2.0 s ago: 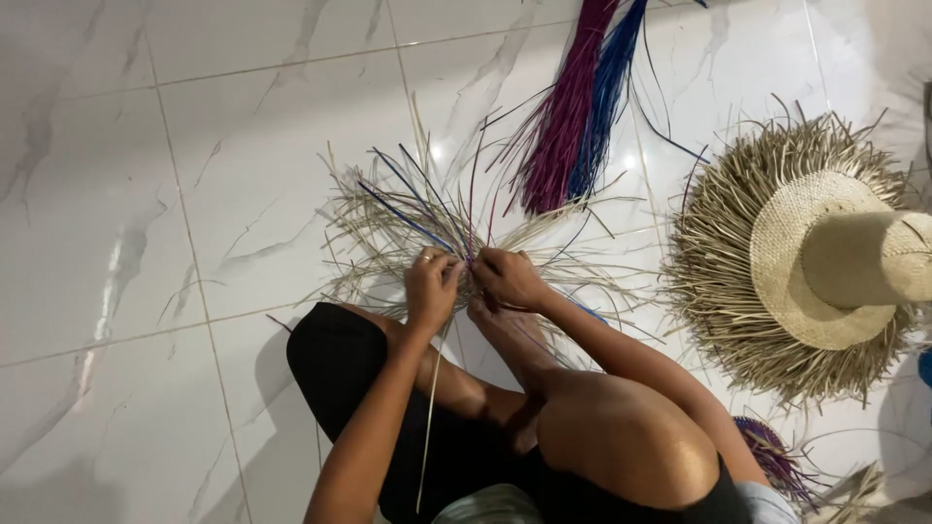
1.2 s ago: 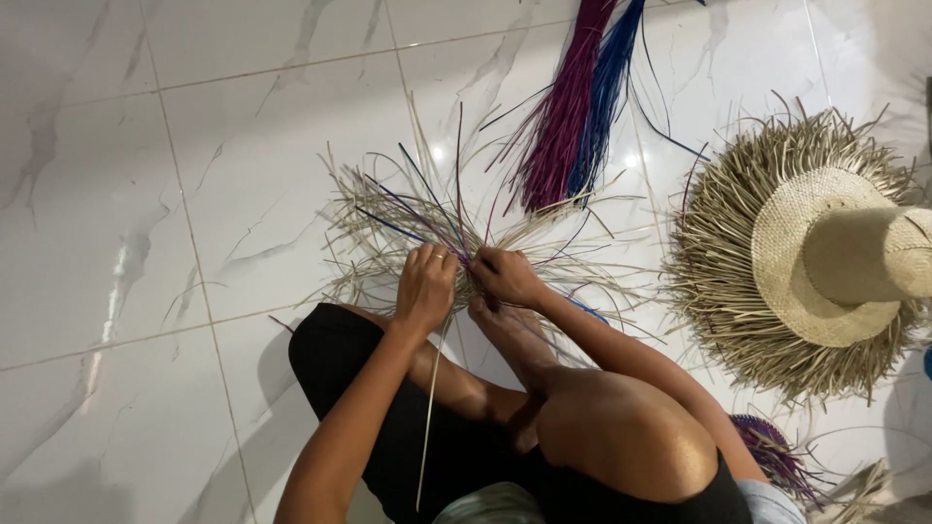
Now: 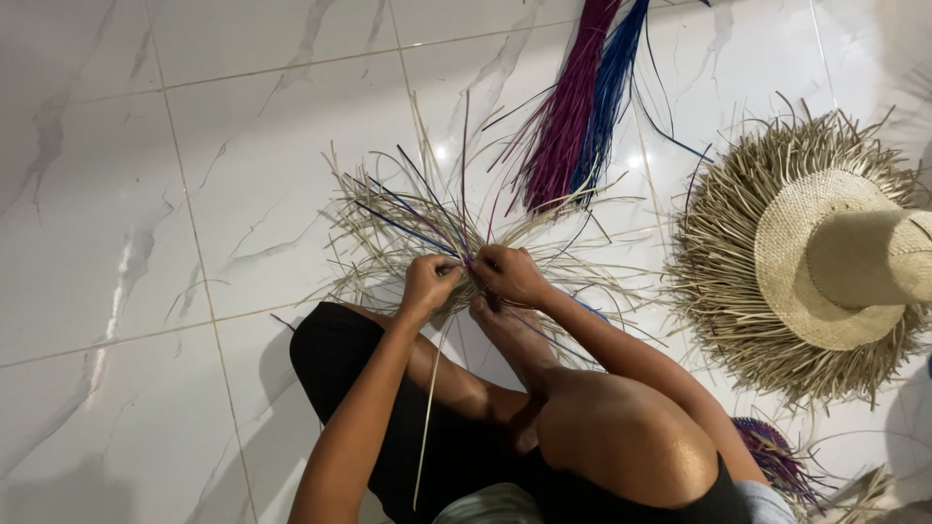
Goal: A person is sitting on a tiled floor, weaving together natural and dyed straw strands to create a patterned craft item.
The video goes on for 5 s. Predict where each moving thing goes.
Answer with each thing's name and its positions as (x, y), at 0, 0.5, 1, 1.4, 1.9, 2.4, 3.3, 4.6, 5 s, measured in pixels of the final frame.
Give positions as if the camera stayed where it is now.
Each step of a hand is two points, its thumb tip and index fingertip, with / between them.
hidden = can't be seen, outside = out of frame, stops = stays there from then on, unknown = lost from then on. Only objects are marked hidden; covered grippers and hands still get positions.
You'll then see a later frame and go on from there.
right hand: (476, 268)/(482, 271) (475, 261)/(483, 257) (457, 256)/(463, 251) (473, 271)/(478, 268) (479, 297)/(482, 294) (483, 282)/(482, 285) (473, 257)/(474, 250) (459, 276)/(466, 264) (459, 276)/(475, 264)

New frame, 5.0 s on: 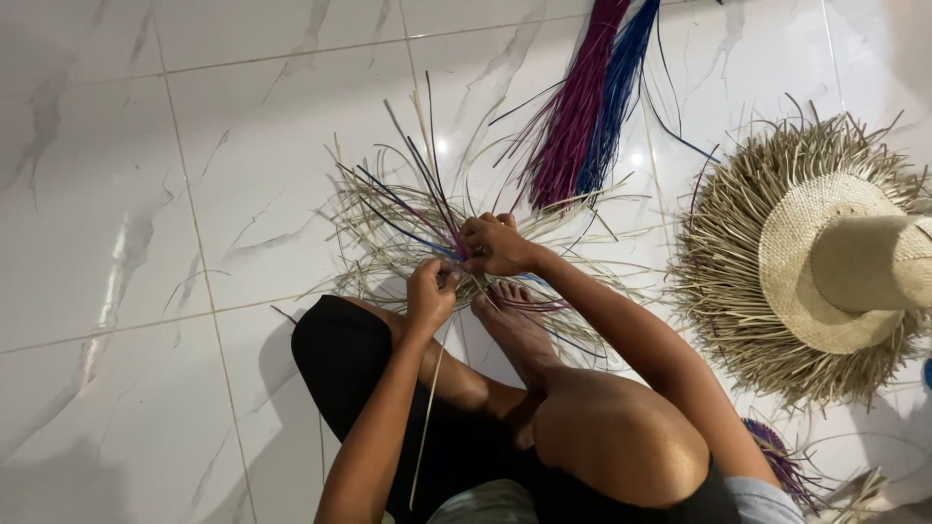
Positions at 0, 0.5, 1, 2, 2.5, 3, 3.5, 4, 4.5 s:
single magenta straw strand: hidden hidden hidden (572, 170) (496, 247) (453, 279) (468, 243) (509, 192) (477, 232)
left hand: (457, 276)/(455, 275) (468, 265)/(467, 269) (467, 269)/(465, 273) (488, 261)/(481, 249) (494, 260)/(494, 255) (448, 290)/(446, 292) (397, 300)/(399, 296) (367, 288)/(372, 277) (440, 284)/(446, 282)
right hand: (463, 273)/(479, 260) (459, 241)/(468, 234) (579, 170)/(582, 170) (572, 157)/(570, 155) (494, 244)/(498, 241) (454, 282)/(462, 277) (538, 199)/(537, 196) (625, 123)/(620, 116) (496, 203)/(503, 198)

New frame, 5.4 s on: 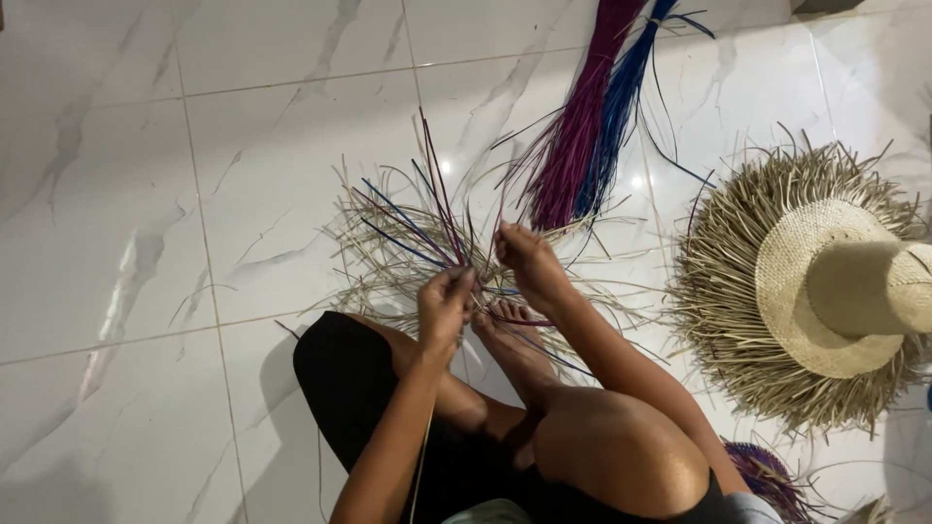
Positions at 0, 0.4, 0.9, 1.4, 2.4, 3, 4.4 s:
left hand: (468, 273)/(471, 273) (421, 277)/(425, 278) (414, 285)/(417, 274) (460, 288)/(458, 286) (462, 291)/(466, 290) (469, 290)/(470, 289) (466, 283)/(465, 284)
right hand: (505, 228)/(501, 238) (571, 182)/(565, 195) (470, 284)/(480, 281) (468, 283)/(479, 279) (469, 296)/(479, 286) (469, 275)/(477, 276) (467, 302)/(470, 300)

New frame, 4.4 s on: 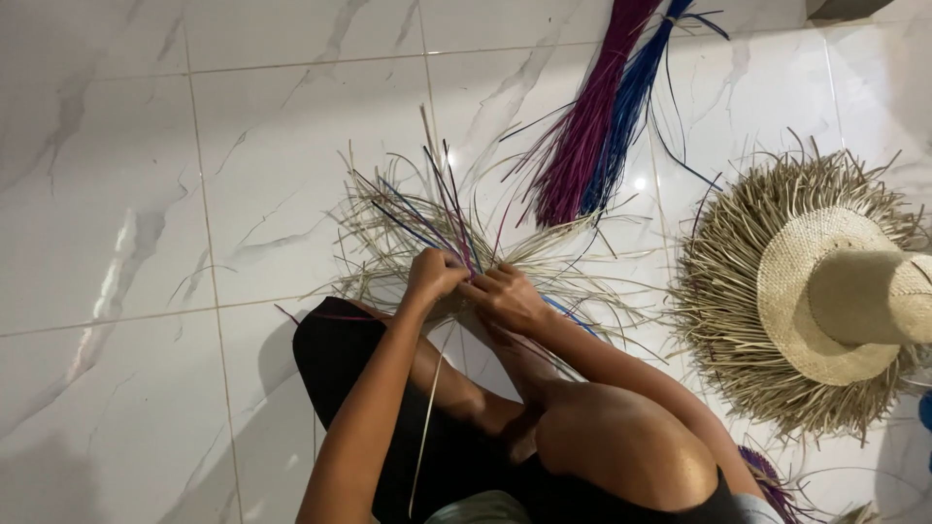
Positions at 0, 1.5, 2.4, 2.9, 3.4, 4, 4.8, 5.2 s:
right hand: (468, 291)/(470, 290) (481, 266)/(491, 272) (474, 264)/(482, 272) (472, 264)/(479, 270) stops

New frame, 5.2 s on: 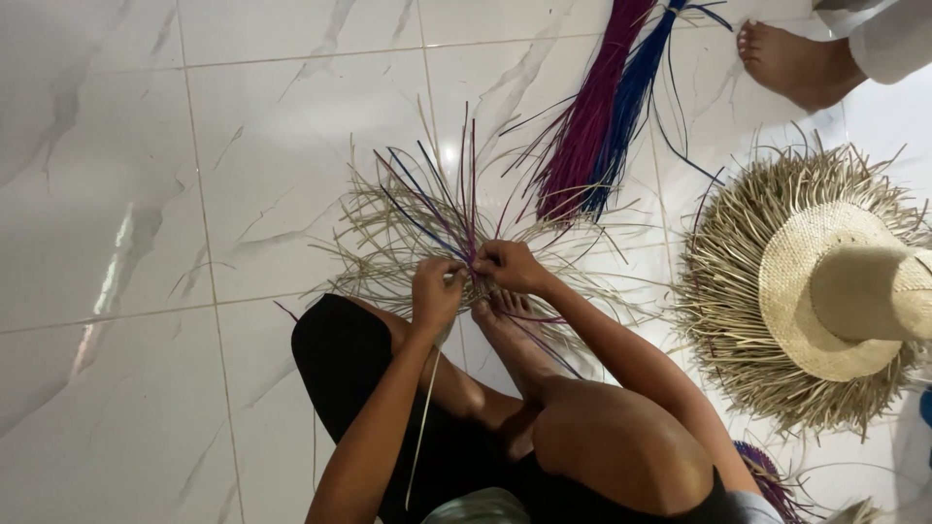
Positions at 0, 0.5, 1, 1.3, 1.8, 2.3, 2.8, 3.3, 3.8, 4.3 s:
woven straw piece with loose natural and dyed strands: (473, 272) (475, 275) (475, 277) (475, 280) (479, 280) (476, 276) (481, 277) (483, 279) (492, 286) (487, 291)
left hand: (463, 275)/(463, 270) (465, 273)/(466, 269) (463, 274)/(467, 270) (467, 277)/(467, 276) (470, 277)/(470, 275) (471, 274)/(471, 276) (468, 276)/(472, 275) (464, 276)/(465, 276) (488, 286)/(481, 301) (454, 278)/(459, 294)
right hand: (475, 267)/(479, 267) (467, 259)/(475, 256) (474, 268)/(477, 262) (477, 294)/(485, 297) (488, 288)/(495, 287) (471, 267)/(469, 267) (486, 268)/(501, 272) (488, 312)/(507, 298) (511, 312)/(509, 297) (567, 347)/(557, 329)

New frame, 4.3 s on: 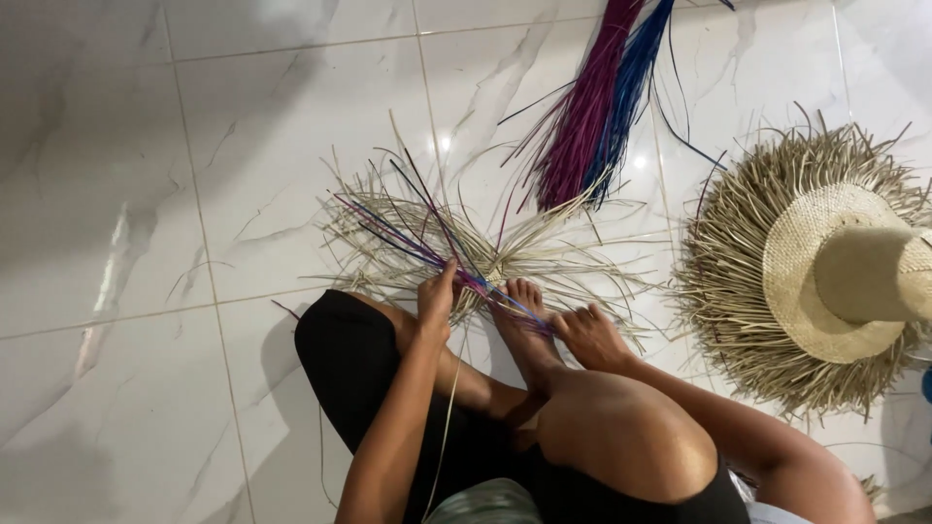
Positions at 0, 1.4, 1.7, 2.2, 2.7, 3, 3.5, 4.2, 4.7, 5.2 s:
left hand: (451, 267)/(457, 283) (452, 263)/(432, 272) (482, 283)/(466, 293) (476, 284)/(470, 288) (476, 286)/(472, 288) (474, 287)/(474, 290) (475, 280)/(468, 288) (469, 279)/(466, 301) (475, 291)/(463, 305) (471, 287)/(462, 301)
right hand: (566, 332)/(556, 315) (486, 306)/(502, 270) (483, 297)/(492, 284) (462, 261)/(464, 252) (457, 267)/(461, 264) (451, 272)/(451, 265) (430, 286)/(426, 278) (493, 299)/(496, 295) (489, 307)/(493, 301) (475, 281)/(475, 277)

